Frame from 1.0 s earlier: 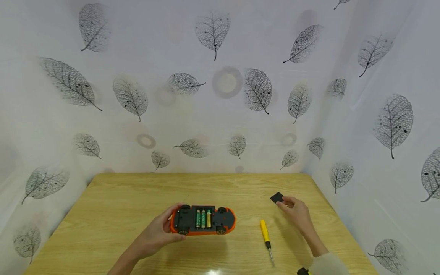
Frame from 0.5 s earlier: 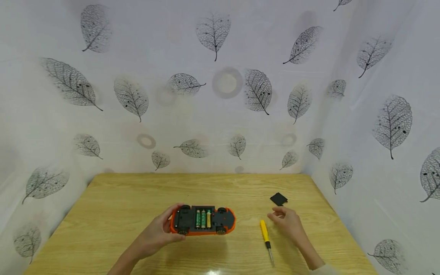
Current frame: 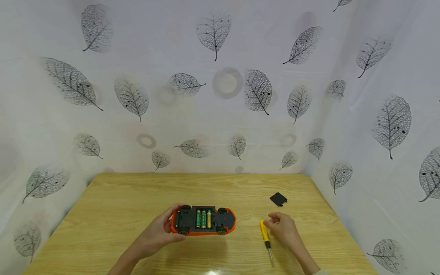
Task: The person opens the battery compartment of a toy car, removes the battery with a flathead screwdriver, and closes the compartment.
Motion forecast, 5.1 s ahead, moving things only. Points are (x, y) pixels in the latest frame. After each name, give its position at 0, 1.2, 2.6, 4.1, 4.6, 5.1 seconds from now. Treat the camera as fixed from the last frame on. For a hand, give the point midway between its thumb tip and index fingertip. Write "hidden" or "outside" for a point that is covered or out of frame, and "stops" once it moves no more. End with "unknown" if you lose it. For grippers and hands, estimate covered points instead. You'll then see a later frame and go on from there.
orange toy car: (203, 221) (204, 221) (207, 222) (210, 224) stops
yellow-handled screwdriver: (266, 238) (267, 238) (246, 185) (214, 190) stops
left hand: (186, 220) (185, 220) (188, 221) (192, 222) (192, 223) (193, 226)
right hand: (266, 220) (263, 226) (247, 173) (214, 180) (211, 182) (214, 179)

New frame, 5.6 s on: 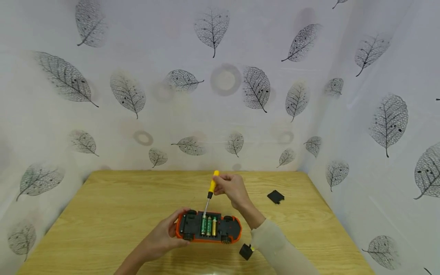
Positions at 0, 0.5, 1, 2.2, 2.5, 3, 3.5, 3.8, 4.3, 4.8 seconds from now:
orange toy car: (208, 227) (206, 221) (206, 219) (204, 214) stops
yellow-handled screwdriver: (212, 189) (219, 182) (226, 186) (221, 197) (220, 200) (220, 211) (220, 221) (219, 224) (218, 227) (225, 218)
left hand: (190, 225) (187, 221) (188, 219) (189, 215) (189, 215) (186, 213) stops
right hand: (211, 180) (222, 171) (229, 176) (222, 191) (220, 195) (222, 210) (222, 224) (223, 228) (222, 232) (230, 219)

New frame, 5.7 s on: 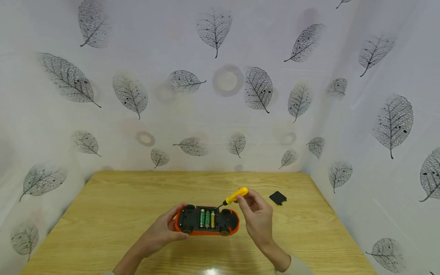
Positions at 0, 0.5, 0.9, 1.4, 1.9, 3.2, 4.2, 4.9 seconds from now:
orange toy car: (206, 220) (209, 222) (211, 226) (213, 226) (213, 227) (210, 228) (203, 223) (204, 224)
yellow-handled screwdriver: (232, 199) (230, 198) (225, 193) (224, 189) (222, 191) (227, 192) (263, 200) (259, 206)
left hand: (188, 219) (191, 221) (193, 224) (194, 225) (194, 225) (192, 226) (184, 223) (185, 224)
right hand: (237, 196) (232, 194) (223, 186) (223, 178) (221, 181) (227, 182) (264, 192) (260, 197)

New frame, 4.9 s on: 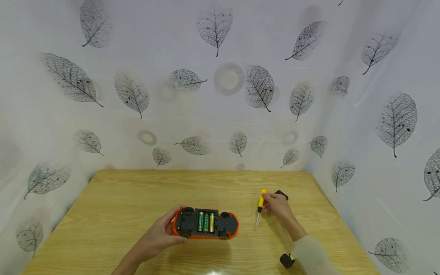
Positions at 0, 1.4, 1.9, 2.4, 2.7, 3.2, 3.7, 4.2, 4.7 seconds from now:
right hand: (262, 196) (256, 195) (256, 195) (257, 193) (259, 190) (249, 186) (233, 193) (212, 204) (204, 212)

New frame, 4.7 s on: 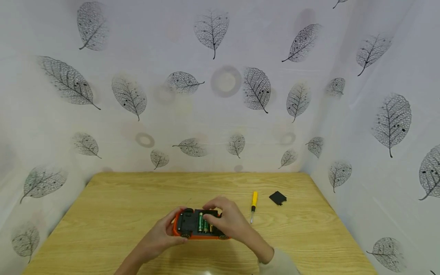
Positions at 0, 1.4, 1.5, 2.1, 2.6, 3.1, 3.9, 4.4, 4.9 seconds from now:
green AA battery: (200, 222) (201, 221) (202, 221) (210, 209) (253, 198) (274, 205) (271, 222) (266, 226) (265, 225)
right hand: (202, 214) (199, 216) (199, 216) (211, 204) (253, 193) (273, 201) (270, 217) (265, 221) (265, 221)

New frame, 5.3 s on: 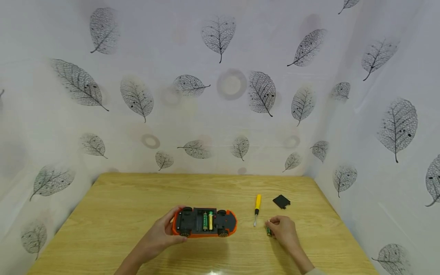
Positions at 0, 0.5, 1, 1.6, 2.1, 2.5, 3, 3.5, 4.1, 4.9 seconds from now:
green AA battery: (205, 222) (205, 222) (205, 222) (205, 222) (205, 222) (205, 222) (205, 222) (211, 222) (212, 221) (216, 224)
right hand: (267, 224) (267, 223) (268, 222) (267, 210) (244, 210) (222, 217) (210, 227) (208, 229) stops

